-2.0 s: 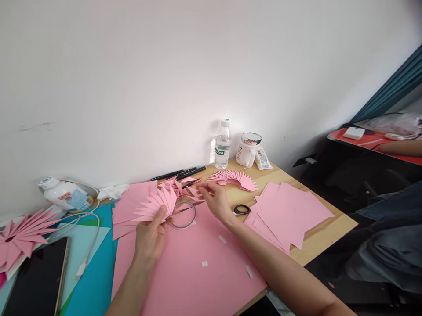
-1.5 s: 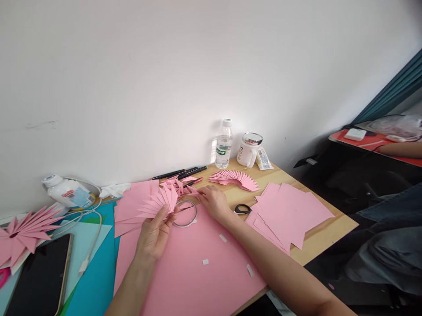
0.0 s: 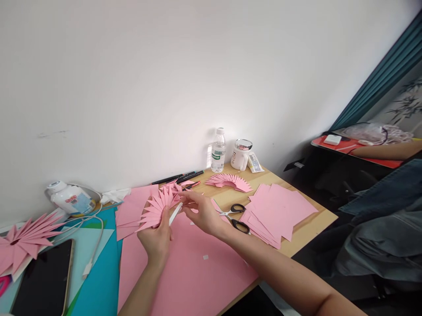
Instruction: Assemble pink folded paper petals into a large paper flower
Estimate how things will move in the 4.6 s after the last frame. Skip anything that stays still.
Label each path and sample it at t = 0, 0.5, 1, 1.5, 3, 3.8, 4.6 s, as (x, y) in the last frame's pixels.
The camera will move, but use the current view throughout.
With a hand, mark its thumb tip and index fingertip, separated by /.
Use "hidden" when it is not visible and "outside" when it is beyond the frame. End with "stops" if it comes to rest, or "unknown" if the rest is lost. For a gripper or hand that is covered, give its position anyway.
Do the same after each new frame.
pink paper petal fan: (157, 209) (149, 213) (149, 211) (146, 212) (171, 206) stops
thin white tape roll: (175, 213) (174, 215) (174, 215) (173, 214) (197, 232) stops
black-handled scissors: (233, 217) (233, 217) (230, 215) (211, 229) (238, 218) (238, 214) (238, 214)
left hand: (169, 209)/(163, 205) (165, 210)/(160, 213) (163, 208)/(161, 223) (160, 207)/(160, 225) (184, 210)/(179, 211) (174, 209)/(175, 205) (178, 211)/(177, 207)
right hand: (185, 209)/(176, 195) (208, 206)/(190, 190) (243, 220)/(229, 212) (204, 242)/(199, 215) (233, 205)/(228, 208) (207, 210)/(210, 214) (189, 210)/(188, 217)

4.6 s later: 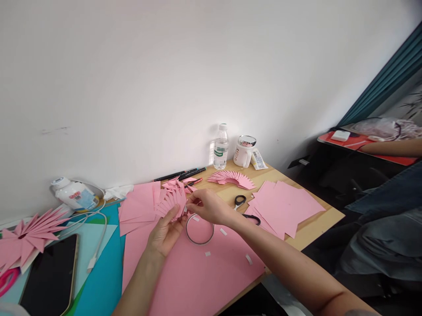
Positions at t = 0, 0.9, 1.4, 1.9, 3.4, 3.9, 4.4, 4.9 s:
right hand: (191, 206)/(190, 213) (187, 211)/(188, 198) (187, 206)/(184, 206) (186, 207)/(184, 204) (186, 205)/(179, 205) (183, 205)/(176, 203) stops

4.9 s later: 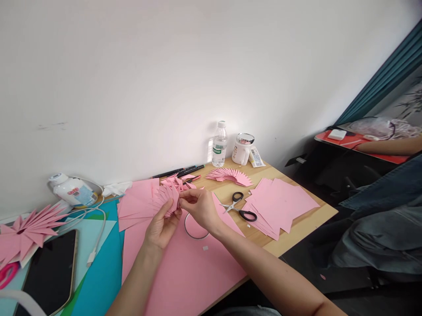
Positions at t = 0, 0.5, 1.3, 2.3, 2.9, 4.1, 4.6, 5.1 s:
single folded pink petal: hidden hidden hidden hidden (186, 191) (179, 196) (178, 196) (178, 202)
right hand: (182, 203)/(174, 199) (180, 203)/(179, 197) (181, 207)/(184, 203) unknown

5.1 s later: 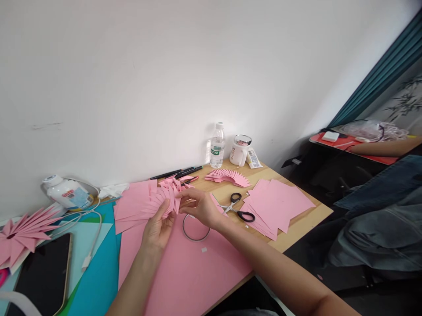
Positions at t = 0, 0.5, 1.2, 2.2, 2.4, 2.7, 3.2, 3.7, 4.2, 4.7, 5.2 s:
pink paper petal fan: (163, 200) (163, 201) (168, 202) stops
single folded pink petal: (177, 203) (177, 203) (184, 199) (186, 198) (188, 197) (189, 197) (188, 199) stops
left hand: (169, 202)/(167, 200) (170, 203)/(168, 200) (175, 205)/(171, 199) (178, 204)/(172, 197) (181, 206)/(174, 199) (184, 206)/(176, 204) (182, 204)/(176, 206) (183, 205)/(179, 205) (182, 206)/(177, 203) (181, 204)/(178, 197) (179, 205)/(177, 199)
right hand: (177, 211)/(175, 200) (180, 213)/(176, 201) (183, 212)/(177, 185) (186, 211)/(182, 189) (188, 209)/(184, 188) (190, 210)/(185, 189) (187, 212)/(187, 194) (186, 214)/(186, 195) (186, 217)/(186, 197) (183, 217)/(187, 197) (182, 216)/(187, 196)

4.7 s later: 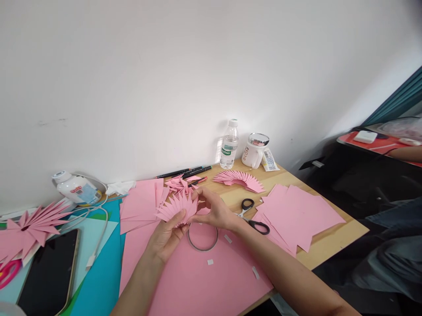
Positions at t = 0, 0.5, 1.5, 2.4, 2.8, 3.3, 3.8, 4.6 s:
pink paper petal fan: (177, 207) (176, 207) (176, 207) (184, 230) (185, 232) (186, 235) (177, 209) (179, 203)
left hand: (187, 210)/(184, 201) (185, 210)/(182, 203) (188, 209)/(182, 207) (183, 221)/(193, 213) (184, 224)/(193, 215) (183, 228)/(195, 219) unknown
right hand: (189, 227)/(194, 203) (188, 226)/(194, 202) (188, 223)/(196, 196) (193, 215)/(195, 209) (195, 212)/(196, 214) (195, 215)/(197, 218) (188, 215)/(192, 206) (190, 213)/(189, 207)

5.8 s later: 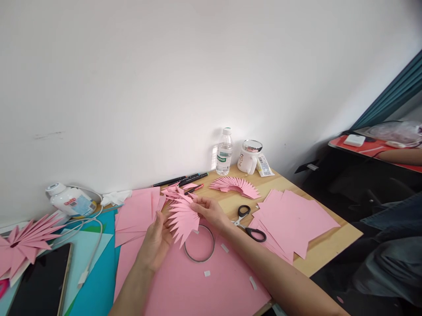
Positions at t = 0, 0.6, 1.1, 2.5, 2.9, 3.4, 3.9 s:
pink paper petal fan: (183, 218) (181, 222) (183, 201) (181, 236) (182, 245) (181, 246) (184, 250)
thin white tape roll: (199, 243) (199, 243) (199, 243) (199, 245) (199, 227) (196, 220) (199, 220)
left hand: (166, 209)/(181, 208) (178, 218)/(179, 215) (182, 220)/(187, 214) (184, 231)/(187, 212) (189, 246)/(194, 230) (188, 246)/(192, 241) (188, 255)/(200, 241)
right hand: (191, 204)/(192, 206) (187, 213)/(188, 213) (192, 205)/(192, 203) (221, 243)/(218, 241) (205, 219)/(209, 218) (234, 210)/(225, 190) (250, 222)/(237, 216)

